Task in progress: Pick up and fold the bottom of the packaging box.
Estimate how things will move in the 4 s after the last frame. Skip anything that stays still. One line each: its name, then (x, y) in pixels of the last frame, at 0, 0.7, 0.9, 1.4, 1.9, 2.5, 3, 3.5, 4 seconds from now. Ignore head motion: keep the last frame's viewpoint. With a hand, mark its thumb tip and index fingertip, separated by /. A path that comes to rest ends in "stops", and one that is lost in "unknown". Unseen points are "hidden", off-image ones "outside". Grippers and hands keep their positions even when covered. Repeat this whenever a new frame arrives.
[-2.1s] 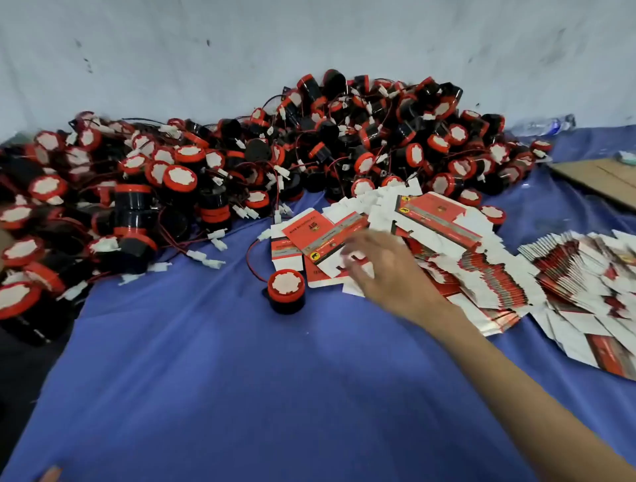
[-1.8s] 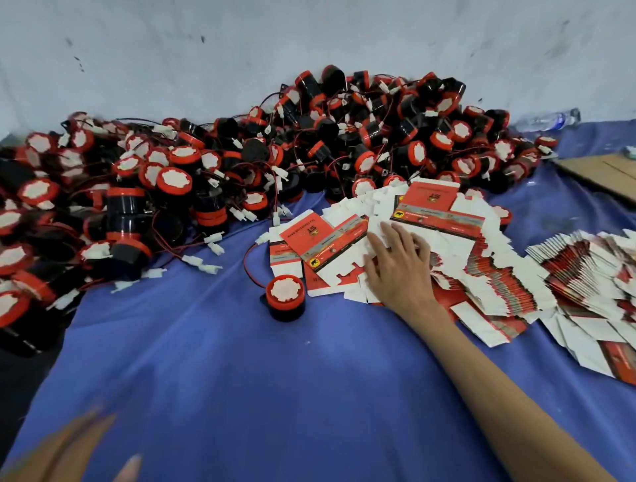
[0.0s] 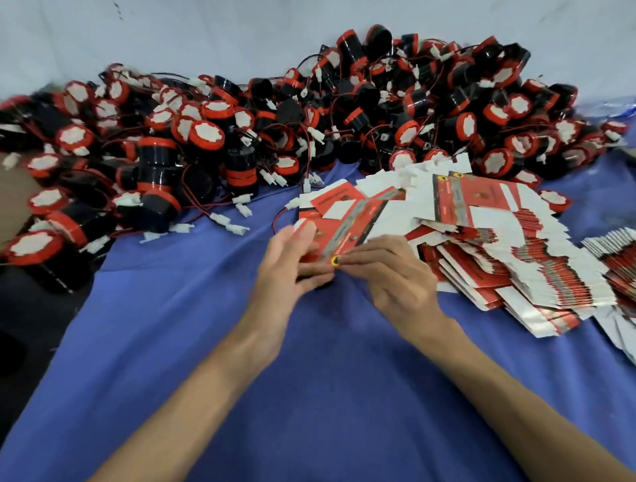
red and white packaging box: hidden (320, 233) (320, 231) (335, 245) (324, 250) (330, 275) (331, 303) (322, 310) (330, 302)

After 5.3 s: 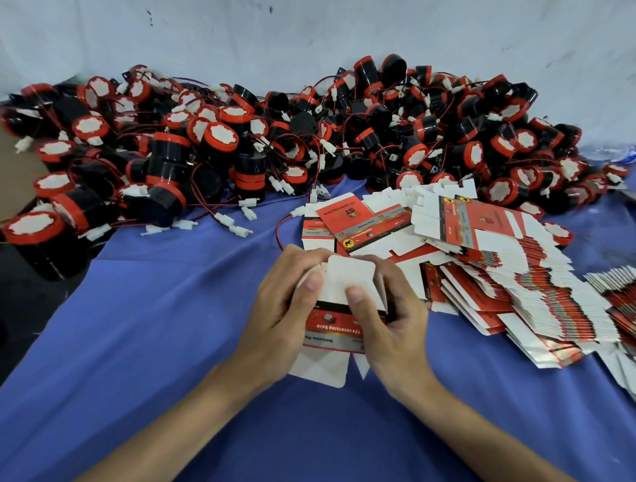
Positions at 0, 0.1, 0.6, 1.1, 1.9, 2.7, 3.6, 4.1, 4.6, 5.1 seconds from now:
red and white packaging box: (335, 313) (338, 313) (334, 326) (334, 334) (331, 318) (321, 313) (327, 322) (306, 282) (353, 284) (343, 290)
left hand: (324, 266)/(344, 258) (329, 267)/(354, 273) (314, 278)/(345, 272) (312, 284)/(339, 284) (342, 293)/(343, 274) (310, 308)/(325, 269) (306, 324)/(330, 276) (279, 277)/(265, 255) (336, 293)/(331, 262) (307, 270)/(327, 248)
right hand: (348, 282)/(348, 263) (353, 274)/(339, 265) (364, 274)/(328, 257) (353, 298)/(338, 301) (346, 284)/(349, 275) (341, 305)/(336, 248) (338, 332)/(346, 254) (342, 309)/(363, 237) (344, 292)/(349, 252) (346, 302)/(333, 249)

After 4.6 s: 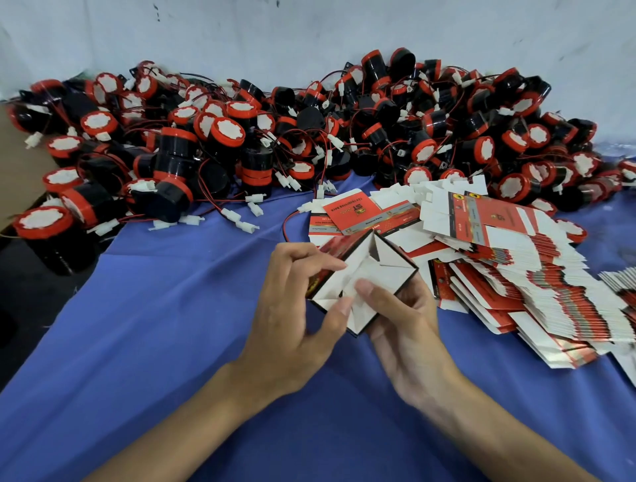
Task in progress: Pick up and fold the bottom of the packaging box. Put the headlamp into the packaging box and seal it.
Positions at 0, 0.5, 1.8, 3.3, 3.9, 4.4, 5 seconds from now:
red and white packaging box: (362, 280) (352, 286) (341, 289) (295, 272) (383, 276) (366, 270) (373, 271)
red and black round headlamp: hidden hidden hidden (367, 323) (465, 300) (437, 290) (381, 276)
left hand: (344, 289)/(340, 257) (315, 266)/(336, 244) (312, 265)/(330, 268) (310, 312)/(292, 240) (394, 320)/(383, 254) (374, 319)/(363, 275) (385, 315)/(369, 262)
right hand: (352, 289)/(357, 248) (355, 298)/(341, 245) (338, 305)/(345, 241) (359, 355)/(341, 285) (418, 301)/(414, 282) (399, 324)/(416, 256) (362, 311)/(357, 251)

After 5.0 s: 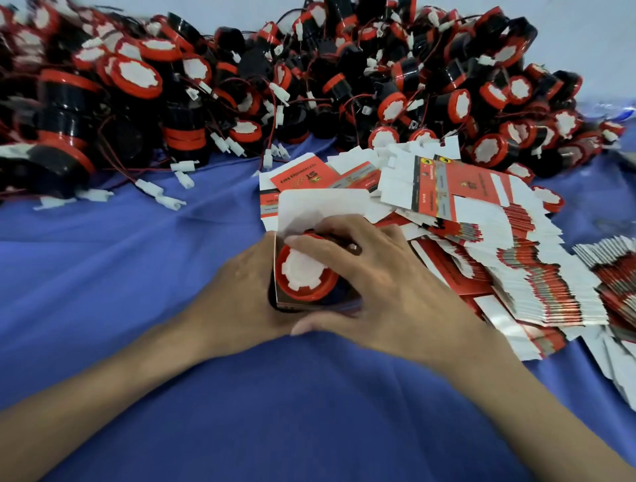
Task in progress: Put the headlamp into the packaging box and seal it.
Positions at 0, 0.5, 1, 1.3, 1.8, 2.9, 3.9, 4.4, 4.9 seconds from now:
red and white packaging box: (316, 256) (321, 263) (319, 261) (319, 265) (317, 277) (296, 271) (288, 267) (291, 269) (303, 292)
red and black round headlamp: (307, 270) (326, 257) (316, 270) (332, 273) (326, 281) (292, 272) (289, 268) (292, 264) hidden
left hand: (327, 311)/(314, 244) (334, 317)/(321, 228) (332, 318)/(326, 235) (334, 313)/(322, 233) (317, 267)/(322, 241) (277, 262)/(272, 219) (273, 256)/(279, 214) (272, 226)/(290, 209) (311, 259)/(306, 241)
right hand: (294, 310)/(291, 233) (348, 263)/(320, 224) (329, 282)/(317, 244) (368, 256)/(346, 242) (346, 269)/(319, 239) (348, 277)/(316, 236) (327, 270)/(332, 264) (328, 273)/(338, 240) (343, 241)/(323, 219)

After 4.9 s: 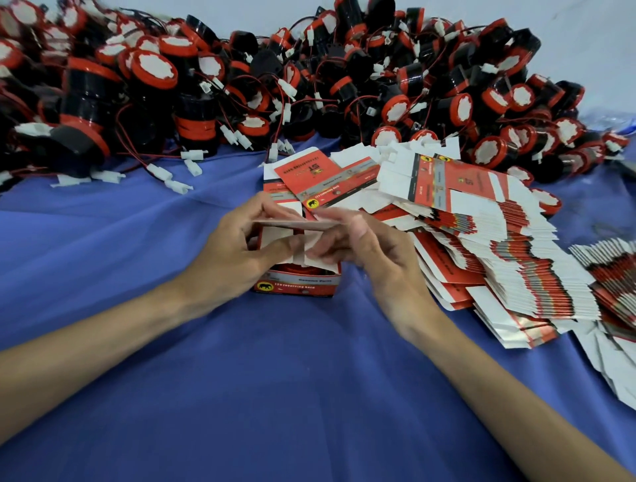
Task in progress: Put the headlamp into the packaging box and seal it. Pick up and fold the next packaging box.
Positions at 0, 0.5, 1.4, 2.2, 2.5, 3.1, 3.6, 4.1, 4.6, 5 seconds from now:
red and white packaging box: (296, 260) (298, 260) (299, 260) (267, 245) (237, 224) (187, 194) (177, 195) stops
red and white packaging box: (442, 184) (442, 184) (442, 184) (445, 182) (446, 171) (380, 200) (310, 234) (301, 222) (292, 205) (270, 176)
left hand: (307, 238)/(303, 222) (305, 240)/(315, 213) (293, 268)/(311, 234) (265, 247)/(273, 233) (239, 217)/(240, 215) (210, 189)/(211, 185) (268, 240)/(291, 221) (283, 268)/(290, 212) (258, 245)/(254, 173) (233, 224)/(242, 189)
right hand: (337, 217)/(319, 197) (322, 242)/(320, 204) (313, 268)/(307, 241) (414, 198)/(425, 199) (469, 188)/(458, 151) (395, 209)/(383, 204) (349, 228)/(355, 202) (322, 250)/(359, 190) (317, 275)/(331, 195) (291, 286)/(271, 255)

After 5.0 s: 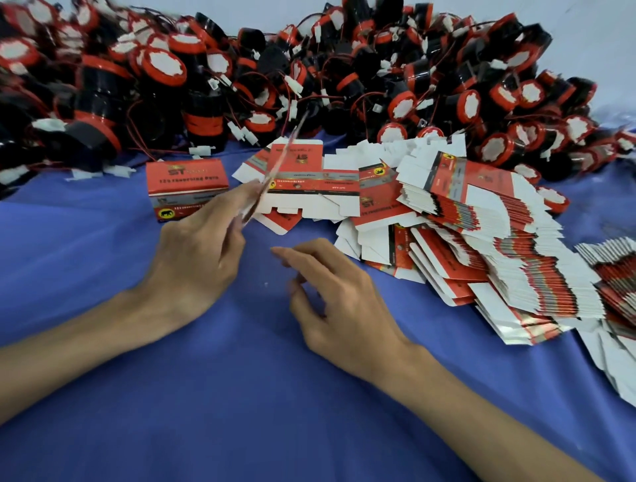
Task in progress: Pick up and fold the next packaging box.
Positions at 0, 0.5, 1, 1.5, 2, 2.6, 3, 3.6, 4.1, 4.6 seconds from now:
red and white packaging box: (275, 171) (297, 215) (290, 270) (297, 263) (304, 257) (279, 292) (291, 295) (275, 304) (274, 303) (285, 294)
left hand: (238, 217)/(248, 184) (228, 213)/(257, 204) (266, 237)/(286, 217) unknown
right hand: (294, 279)/(275, 248) (278, 286)/(368, 154) (291, 337)/(313, 190) unknown

